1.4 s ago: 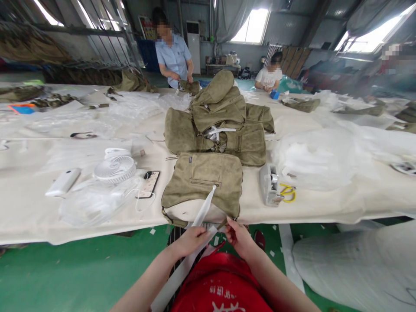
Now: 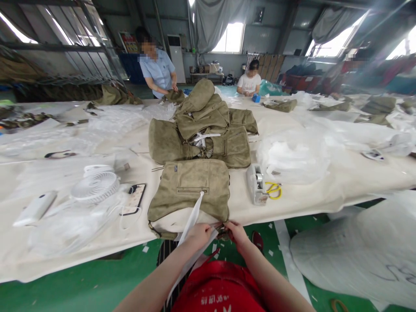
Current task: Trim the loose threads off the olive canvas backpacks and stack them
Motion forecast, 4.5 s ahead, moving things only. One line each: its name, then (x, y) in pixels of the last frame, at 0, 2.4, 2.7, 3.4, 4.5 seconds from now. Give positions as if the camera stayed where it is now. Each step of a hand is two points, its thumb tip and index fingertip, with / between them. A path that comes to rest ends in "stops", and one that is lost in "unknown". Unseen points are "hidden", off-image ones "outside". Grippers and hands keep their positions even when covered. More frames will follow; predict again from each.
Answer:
long white wrapping strip: (199, 250) (185, 251) (179, 254) (195, 259) (199, 253)
left hand: (212, 229)/(210, 237) (220, 226)/(221, 228) (218, 233)/(221, 230) (223, 225)/(223, 237) (223, 226)/(219, 231)

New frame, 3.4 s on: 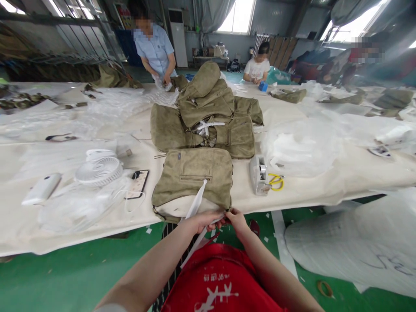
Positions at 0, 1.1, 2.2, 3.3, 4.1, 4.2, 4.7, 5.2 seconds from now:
long white wrapping strip: (197, 242) (201, 237) (189, 233) (196, 221) (187, 232) (187, 232) (202, 245) (201, 241)
left hand: (225, 213)/(224, 224) (225, 214)/(221, 218) (217, 219)/(218, 218) (219, 211)/(224, 213) (215, 213)/(216, 197) (215, 214)/(216, 198) (216, 213)/(218, 214) (215, 215)/(214, 220)
right hand: (225, 213)/(225, 214) (270, 179)/(268, 183) (235, 213)/(235, 218) (216, 212)/(218, 222) (218, 204)/(215, 205) (218, 202)/(217, 207) (220, 210)/(219, 215) (220, 215)/(216, 216)

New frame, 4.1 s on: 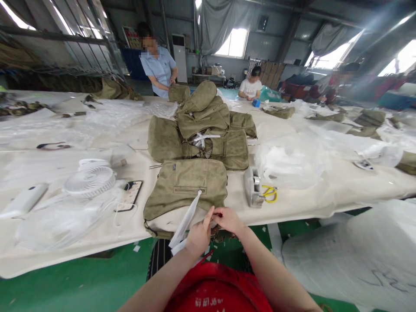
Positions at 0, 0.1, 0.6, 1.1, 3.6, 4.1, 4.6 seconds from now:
olive canvas bag: (187, 194) (187, 194) (187, 195) (186, 195) (178, 198) stops
long white wrapping strip: (179, 247) (179, 247) (195, 261) (193, 257) (200, 265) (204, 274) (201, 273)
yellow-handled scissors: (268, 194) (268, 194) (268, 194) (268, 194) (263, 284) (229, 306) (224, 300)
left hand: (209, 226)/(211, 209) (210, 227)/(211, 210) (210, 226)/(212, 227) (209, 229)/(208, 233) (197, 285)/(197, 300) (204, 304)/outside (202, 302)/outside
right hand: (212, 216)/(210, 217) (212, 214)/(211, 219) (215, 223)/(213, 228) (214, 227)/(210, 229) (261, 285)/(255, 267) outside (222, 309)/outside

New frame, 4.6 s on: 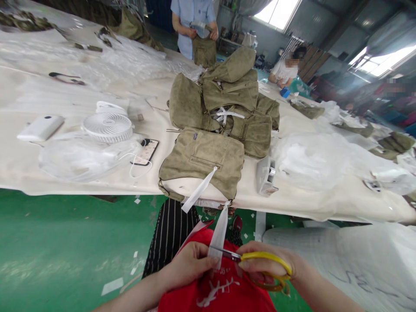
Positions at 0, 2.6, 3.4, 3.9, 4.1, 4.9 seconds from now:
olive canvas bag: (203, 166) (226, 176) (213, 193) (199, 187) (193, 191) (193, 188)
yellow-handled scissors: (256, 263) (281, 183) stops
small white wrapping piece: hidden hidden (176, 198) (154, 199) (150, 195) (206, 197)
right hand: (242, 268)/(245, 280) (191, 187)/(190, 186) (252, 194)/(253, 188) (241, 181)/(241, 181) (234, 185)/(237, 182) (216, 200)/(213, 201)

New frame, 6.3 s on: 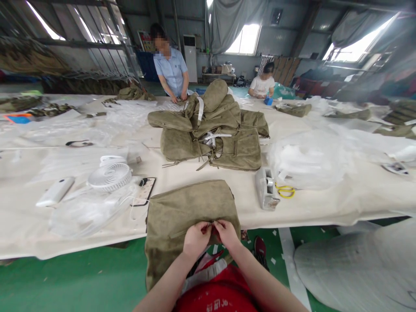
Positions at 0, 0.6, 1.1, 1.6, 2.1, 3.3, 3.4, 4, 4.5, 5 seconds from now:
left hand: (209, 227)/(212, 229) (204, 226)/(206, 230) (205, 237)/(208, 231) (207, 229)/(210, 232) (208, 227)/(207, 229) (206, 229)/(208, 228) (205, 229)/(208, 224) (204, 233)/(208, 227) stops
right hand: (215, 221)/(214, 230) (208, 225)/(210, 232) (209, 225)/(211, 233) (209, 225)/(211, 236) (258, 200)/(256, 200) unknown

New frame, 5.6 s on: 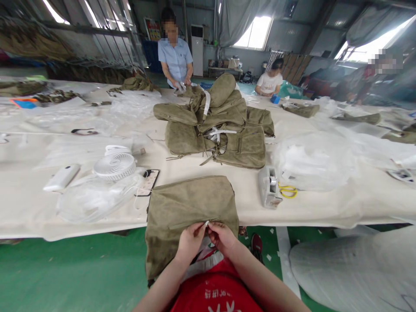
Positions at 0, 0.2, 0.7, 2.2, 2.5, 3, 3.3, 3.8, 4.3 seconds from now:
olive canvas bag: (191, 215) (191, 215) (191, 215) (189, 214) (192, 212) (191, 210) (192, 208) (191, 207) (187, 203)
small white wrapping piece: (207, 224) (207, 225) (206, 225) (205, 214) (209, 215) (216, 217) hidden hidden hidden
left hand: (205, 226)/(208, 229) (204, 226)/(207, 224) (203, 227)/(206, 225) (203, 219)/(204, 216) (205, 221)/(212, 219) (211, 210)/(211, 211) (211, 209)/(212, 210) (213, 208)/(211, 209) (210, 204)/(211, 202)
right hand: (210, 224)/(210, 229) (210, 224)/(210, 230) (209, 224)/(210, 232) (231, 211)/(231, 209) (213, 222)/(209, 218) (215, 217)/(216, 219) (215, 213)/(215, 216) (221, 209)/(217, 211) (226, 211)/(226, 210)

